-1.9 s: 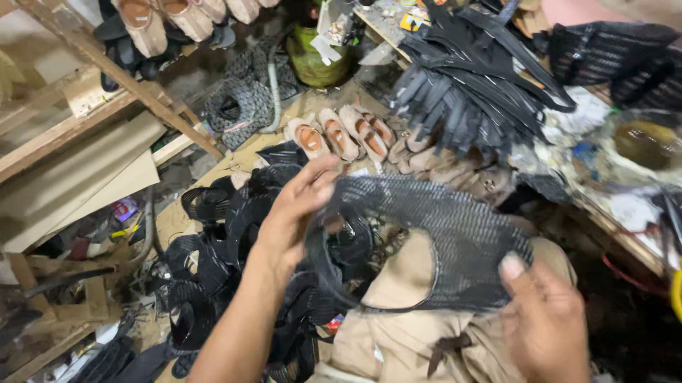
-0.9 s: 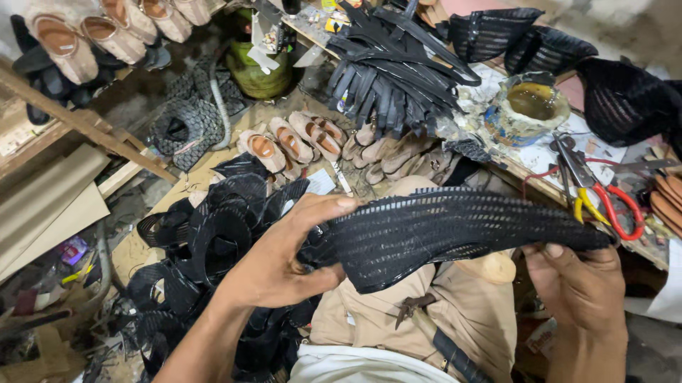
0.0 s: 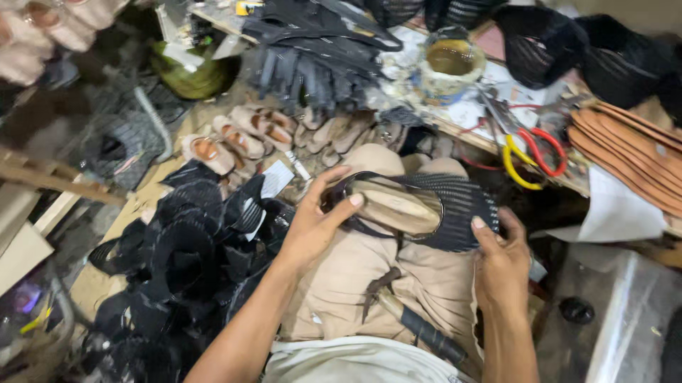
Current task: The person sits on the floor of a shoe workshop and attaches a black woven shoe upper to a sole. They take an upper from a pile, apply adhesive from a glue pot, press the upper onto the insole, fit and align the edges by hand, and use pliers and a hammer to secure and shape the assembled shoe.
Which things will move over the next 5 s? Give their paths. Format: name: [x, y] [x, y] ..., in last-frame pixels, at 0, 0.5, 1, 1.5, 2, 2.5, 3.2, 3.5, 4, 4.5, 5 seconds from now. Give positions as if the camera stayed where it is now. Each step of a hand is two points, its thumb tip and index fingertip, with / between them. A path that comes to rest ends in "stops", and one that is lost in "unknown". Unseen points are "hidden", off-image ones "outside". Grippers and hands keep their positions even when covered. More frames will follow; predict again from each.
black woven shoe upper: [432, 211] [446, 222] [438, 230] [428, 209] [416, 352] [376, 306] [377, 280] [370, 262] [389, 286] outside [470, 170]
wooden shoe last with insole: [400, 207] [424, 222] [428, 222] [412, 207] [446, 229] [587, 230] outside outside [650, 299] [426, 229] [418, 231]
left hand: [356, 202]/[347, 173] [376, 222]/[370, 183] [377, 212]/[378, 186] [340, 210]/[341, 186] [374, 221]/[381, 197] [457, 216]/[454, 183] outside outside [544, 259]/[558, 231] [386, 219]/[392, 192] [306, 182]/[347, 161]
right hand: [478, 225]/[489, 210] [497, 245]/[501, 246] [502, 244]/[501, 246] [485, 225]/[489, 213] [445, 307]/[434, 272] [408, 282]/[405, 255] [413, 263]/[396, 244] [403, 262]/[400, 239] [434, 299]/[423, 274] outside [521, 210]/[530, 185]

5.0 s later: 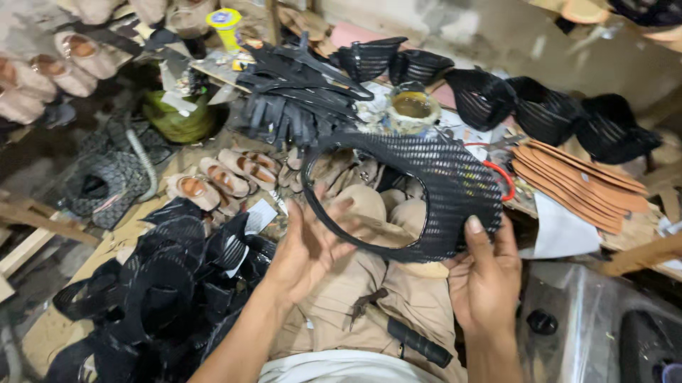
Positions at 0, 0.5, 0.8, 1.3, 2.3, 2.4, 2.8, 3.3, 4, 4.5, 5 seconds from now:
black woven shoe upper: [432, 191] [413, 204] [410, 247] [418, 252] [363, 230] [361, 232] [363, 234] [366, 217] [428, 220] [356, 187] [334, 202]
wooden shoe last with insole: [394, 243] [394, 243] [384, 243] [400, 250] [345, 222] [344, 226] [348, 233] [356, 228] [398, 231] [365, 200] [338, 196]
scissors with red and yellow handles: [497, 176] [497, 176] [497, 176] [497, 176] [497, 176] [497, 176] [497, 176] [497, 176] [497, 176] [497, 176] [474, 169]
left hand: [293, 205]/[329, 190] [323, 184]/[321, 170] [347, 233]/[342, 212] [366, 247]/[359, 219] [285, 216]/[292, 206] [279, 221]/[287, 213] [277, 225]/[283, 225] [288, 217]/[291, 207] [353, 208]/[359, 209] [389, 240]/[339, 193] [331, 184]/[317, 155]
right hand: [474, 222]/[480, 202] [455, 208]/[453, 202] [447, 261]/[444, 261] [458, 273]/[460, 276] [419, 234]/[420, 233] [416, 239]/[417, 238] [420, 248]/[422, 247] [433, 238]/[432, 236] [486, 229]/[492, 233] [356, 223]/[418, 154] [456, 191]/[475, 156]

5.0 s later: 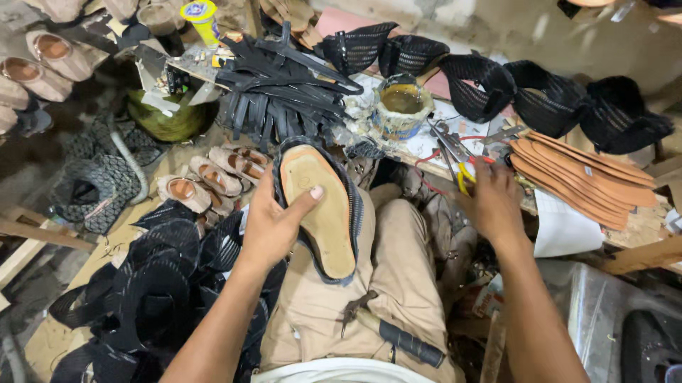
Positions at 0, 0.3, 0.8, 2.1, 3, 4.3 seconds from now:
black woven shoe upper: [320, 211] [317, 209] [323, 208] [338, 216] [307, 223] [317, 182]
wooden shoe last with insole: [320, 211] [317, 209] [321, 208] [337, 216] [305, 226] [315, 182]
scissors with red and yellow handles: [469, 168] [479, 157] [472, 158] stops
dark metal pincers: [444, 144] [444, 144] [445, 139] [358, 177] [320, 183] [452, 140]
left hand: [316, 193]/[300, 160] [316, 191]/[297, 148] [321, 192]/[300, 143] [342, 194]/[326, 142] [311, 212]/[307, 163] [283, 114]/[289, 119]
right hand: [451, 189]/[471, 152] [472, 180]/[481, 158] [444, 153]/[451, 144] [376, 191]/[374, 187] [327, 214]/[338, 200] [437, 176]/[445, 177]

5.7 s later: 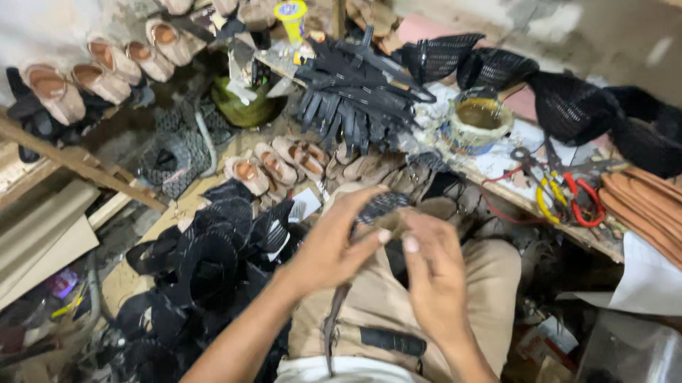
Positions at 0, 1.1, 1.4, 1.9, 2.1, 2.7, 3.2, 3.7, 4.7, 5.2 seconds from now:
black woven shoe upper: [382, 211] [428, 270] [426, 273] [414, 257] [398, 253] [389, 235] [390, 225] [370, 224] [375, 307] [351, 307]
wooden shoe last with insole: [388, 226] [424, 277] [428, 273] [422, 246] [410, 242] [401, 261] [405, 242] [388, 227] [375, 307] [351, 307]
left hand: [381, 235]/[381, 190] [362, 247]/[364, 214] [368, 250]/[377, 207] [367, 233]/[374, 206] [369, 237]/[376, 211] [350, 223]/[354, 227] [357, 204]/[362, 205] [344, 193]/[351, 195] [373, 241]/[375, 210] [356, 254]/[357, 223]
right hand: [415, 252]/[417, 220] [498, 319]/[489, 291] [498, 308]/[484, 284] [484, 268]/[483, 253] [424, 257]/[437, 225] [386, 266]/[401, 240] [389, 248]/[406, 219] [377, 237]/[390, 208] [389, 254]/[379, 249] [372, 244]/[371, 237]

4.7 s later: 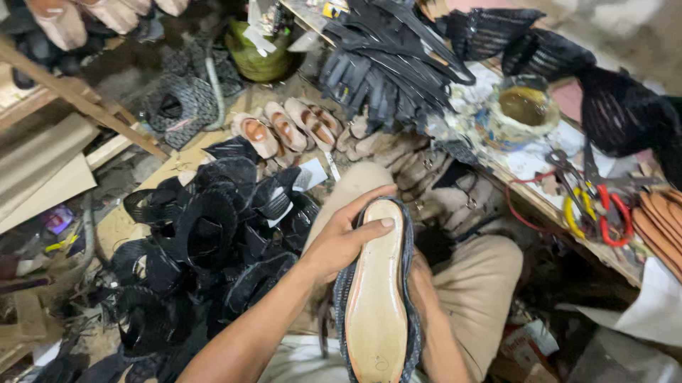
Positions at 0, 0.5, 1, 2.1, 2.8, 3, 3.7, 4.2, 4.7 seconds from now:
black woven shoe upper: [377, 293] [355, 291] [354, 293] [375, 306] [375, 299] [374, 298] [385, 294] [379, 306] [360, 299]
wooden shoe last with insole: [377, 293] [355, 291] [354, 293] [374, 309] [374, 304] [372, 305] [382, 305] [377, 311] [362, 303]
left hand: [389, 228]/[394, 195] [368, 239]/[373, 205] [365, 237]/[368, 208] [385, 260]/[390, 223] [376, 266]/[372, 228] [365, 270]/[362, 238] [386, 292]/[374, 259] [385, 255]/[394, 219] [370, 247]/[391, 220]
right hand: [398, 240]/[387, 233] [386, 230]/[386, 223] [381, 245]/[385, 230] [416, 272]/[404, 248] [399, 280]/[409, 246] [398, 280]/[409, 245] [400, 279]/[408, 246] [410, 285]/[422, 254] [389, 286]/[395, 268]

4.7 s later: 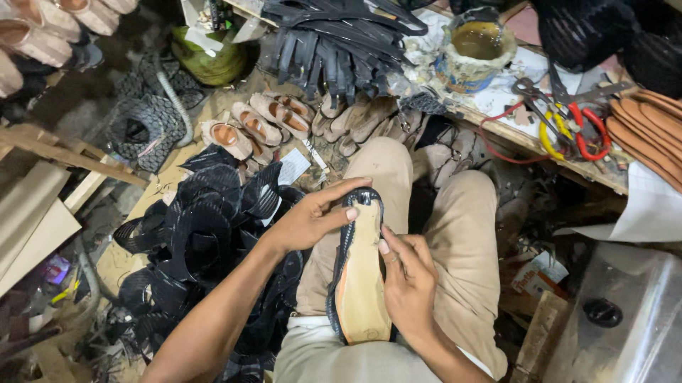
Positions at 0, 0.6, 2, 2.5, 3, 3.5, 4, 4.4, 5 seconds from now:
left hand: [356, 215]/[370, 185] [342, 163]/[373, 200] [346, 226]/[349, 195] [350, 202]/[370, 185] [355, 206]/[371, 191] [349, 209]/[372, 193] [352, 212]/[365, 194] [357, 204]/[378, 191] [376, 168]/[392, 186]
right hand: [383, 249]/[385, 230] [380, 258]/[378, 238] [375, 231]/[380, 194] [369, 235]/[378, 190] [371, 237]/[379, 195] [370, 238]/[376, 195] [368, 235]/[370, 196] [373, 213]/[374, 203] [407, 199]/[389, 167]

